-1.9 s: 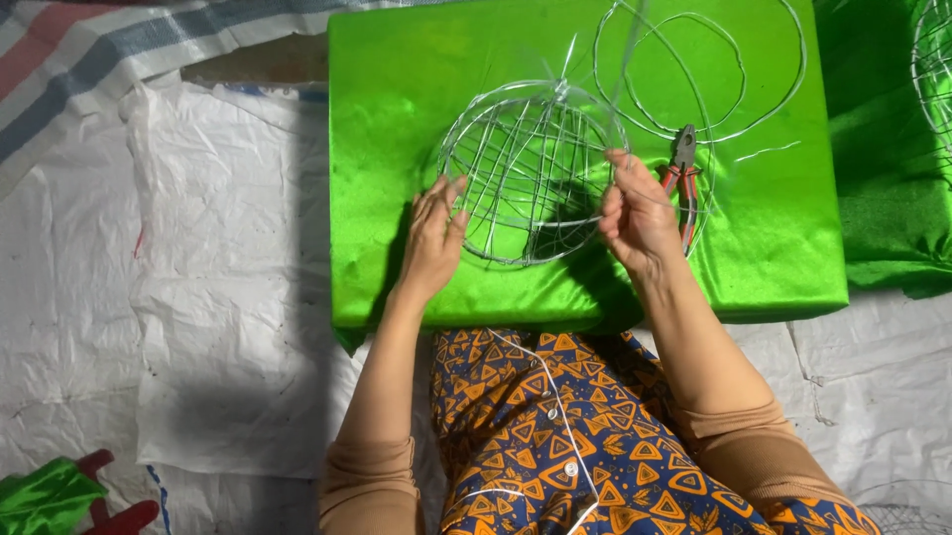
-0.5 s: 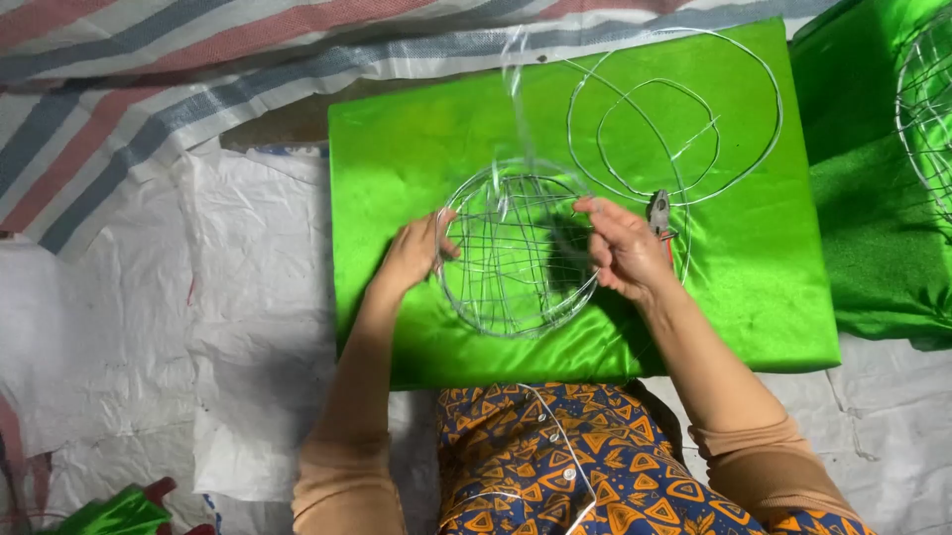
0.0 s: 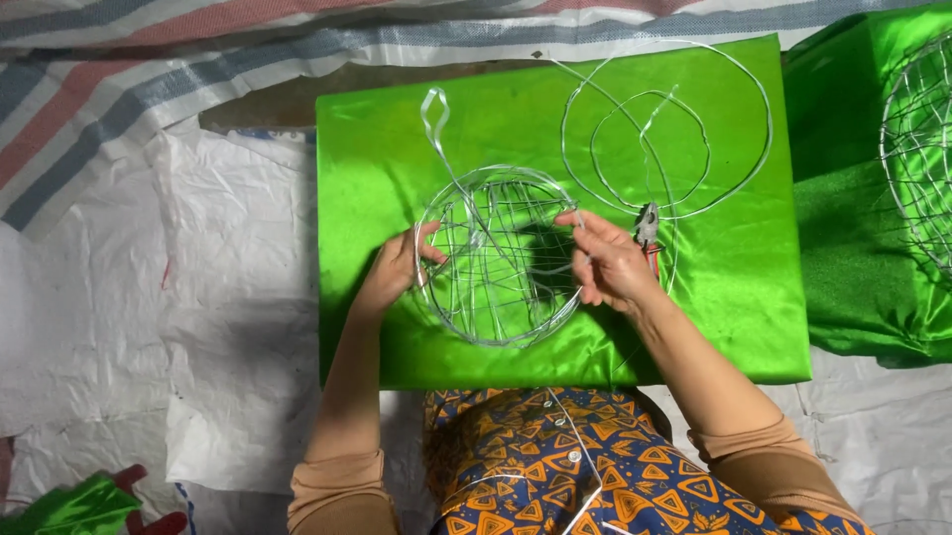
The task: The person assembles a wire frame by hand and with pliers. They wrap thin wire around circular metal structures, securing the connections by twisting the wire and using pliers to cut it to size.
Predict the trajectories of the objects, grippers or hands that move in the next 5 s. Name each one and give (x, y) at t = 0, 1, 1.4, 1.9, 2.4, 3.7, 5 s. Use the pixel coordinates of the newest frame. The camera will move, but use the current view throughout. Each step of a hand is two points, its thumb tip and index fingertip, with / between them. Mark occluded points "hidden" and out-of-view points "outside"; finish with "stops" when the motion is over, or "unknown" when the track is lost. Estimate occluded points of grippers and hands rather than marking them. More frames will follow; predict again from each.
round wire mesh frame: (498, 256) (548, 247) (540, 240) (542, 234) (536, 232) (537, 221) (544, 218)
thin binding wire strand: (469, 201) (714, 177) (602, 153) (618, 166) (588, 172) (534, 177) (652, 164)
left hand: (420, 233)/(438, 232) (502, 220)/(485, 223) (464, 224)/(459, 214) (554, 323)/(526, 288) (523, 303)/(515, 303) (544, 304)/(534, 269) (549, 301)/(548, 288)
right hand: (581, 229)/(561, 216) (654, 215)/(638, 207) (630, 206)/(616, 199) (634, 194)/(617, 188) (631, 188)/(611, 185) (632, 182)/(613, 179) (643, 174)/(623, 170)

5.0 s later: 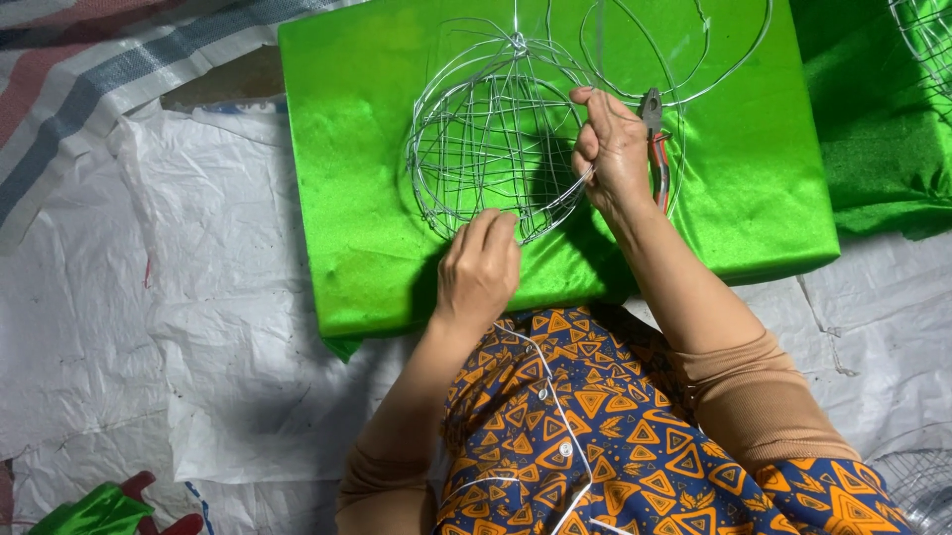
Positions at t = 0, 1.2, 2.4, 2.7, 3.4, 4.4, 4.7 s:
thin binding wire strand: (601, 82) (509, 103) (561, 58) (565, 57) (587, 97) (550, 131) (564, 267)
left hand: (513, 230)/(511, 217) (500, 219)/(501, 221) (524, 223)/(501, 188) (520, 217)/(497, 190) (488, 209)/(487, 180) (483, 215)/(498, 205) (500, 207)/(502, 205)
right hand: (593, 93)/(574, 93) (590, 89)/(569, 87) (586, 85)/(567, 79) (589, 85)/(569, 81) (586, 139)/(613, 150) (592, 185)/(562, 162) (616, 264)/(574, 247)

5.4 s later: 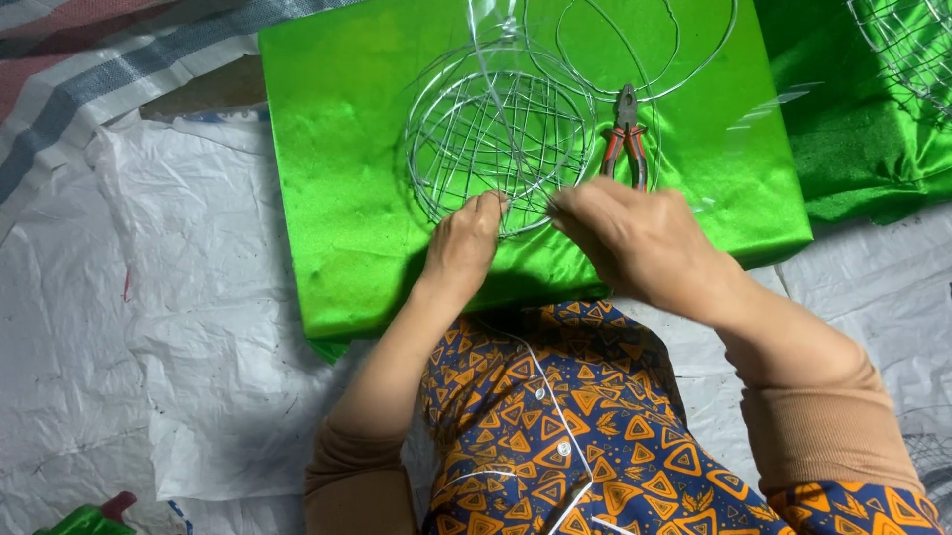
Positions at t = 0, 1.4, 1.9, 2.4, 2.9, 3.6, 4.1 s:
round wire mesh frame: (498, 143) (468, 149) (469, 145) (502, 122) (504, 128) (489, 128) (490, 134)
thin binding wire strand: (528, 171) (416, 160) (461, 83) (494, 64) (478, 66) (481, 68) (492, 50)
left hand: (493, 208)/(500, 208) (495, 236)/(491, 209) (491, 212)/(488, 208) (499, 196)/(500, 186) (493, 203)/(494, 193) (510, 200)/(506, 188) (519, 198)/(515, 189)
right hand: (565, 211)/(550, 204) (431, 152)/(438, 147) (492, 119)/(481, 89) (571, 151)/(564, 138) (553, 155)/(553, 136) (557, 137)/(557, 108) (561, 130)/(554, 102)

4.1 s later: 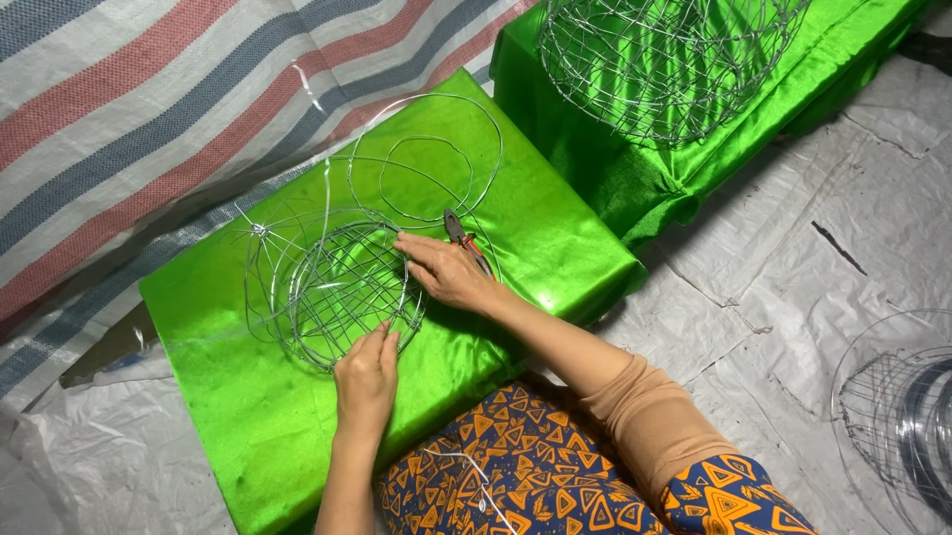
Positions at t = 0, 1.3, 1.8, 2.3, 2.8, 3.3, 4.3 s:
round wire mesh frame: (351, 294) (341, 308) (332, 305) (328, 307) (345, 293) (348, 291) (359, 282)
thin binding wire strand: (323, 238) (318, 257) (316, 286) (276, 327) (411, 350) (446, 349) (365, 286)
left hand: (395, 334)/(391, 327) (401, 348)/(401, 341) (394, 348)/(393, 332) (402, 349)/(393, 332) (413, 348)/(409, 337) (409, 342)/(408, 331) (409, 346)/(418, 347)
right hand: (409, 265)/(396, 248) (418, 275)/(406, 244) (387, 338)/(379, 333) (305, 323)/(279, 285) (405, 333)/(408, 339) (456, 354)/(452, 343) (374, 293)/(384, 291)

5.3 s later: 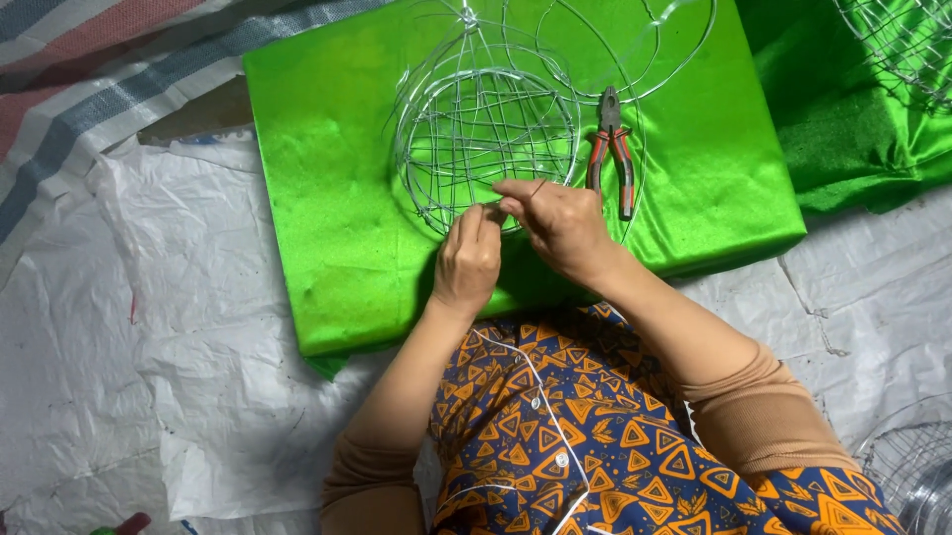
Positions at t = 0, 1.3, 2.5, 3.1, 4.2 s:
thin binding wire strand: (543, 181) (511, 145) (513, 138) (494, 143) (509, 151)
left hand: (497, 216)/(495, 213) (497, 206)/(494, 175) (486, 202)/(488, 189) (490, 198)/(488, 191) (481, 202)/(486, 184)
right hand: (505, 201)/(501, 191) (501, 182)/(497, 169) (514, 194)/(492, 183) (495, 178)/(488, 177) (522, 214)/(512, 200)

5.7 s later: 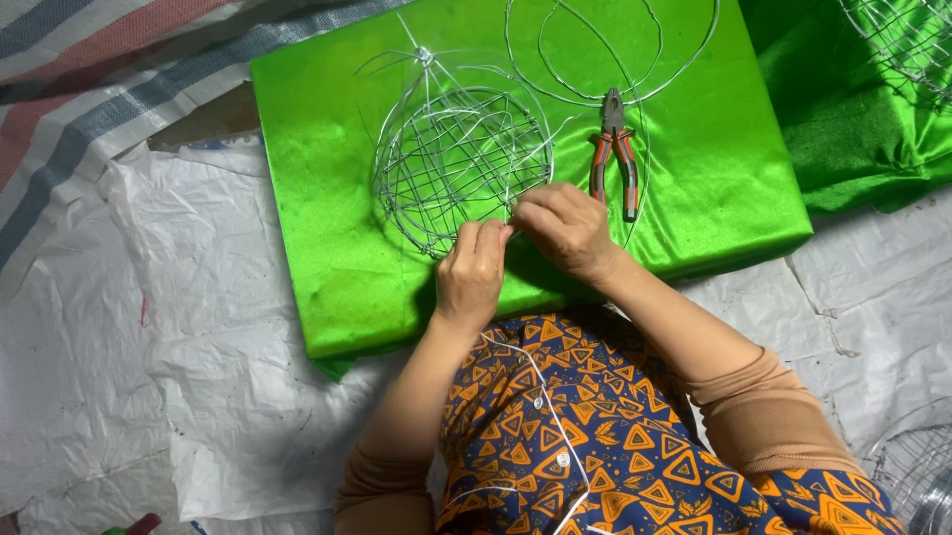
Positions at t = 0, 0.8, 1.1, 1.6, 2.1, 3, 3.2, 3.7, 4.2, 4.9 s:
round wire mesh frame: (464, 166) (455, 158) (446, 155) (444, 155) (445, 155) (443, 155) (444, 154) (443, 147) (439, 140) (444, 150)
thin binding wire strand: (515, 171) (501, 190) (509, 185) (507, 179) (511, 199) (509, 186) (511, 184) (509, 177) (496, 180) (501, 186)
left hand: (510, 231)/(500, 223) (497, 227)/(489, 227) (495, 225)/(486, 228) (490, 219)/(485, 217) (493, 216)/(494, 203) (499, 227)/(489, 196) (495, 225)/(481, 195) (486, 226)/(485, 213) (475, 229)/(476, 192) (481, 225)/(490, 208)
right hand: (514, 215)/(518, 211) (501, 218)/(494, 209) (496, 224)/(490, 212) (493, 226)/(478, 195) (512, 226)/(503, 207) (498, 210)/(501, 209) (502, 208)/(509, 215) (501, 191)/(502, 195) (502, 194)/(498, 183) (496, 197)/(496, 200)

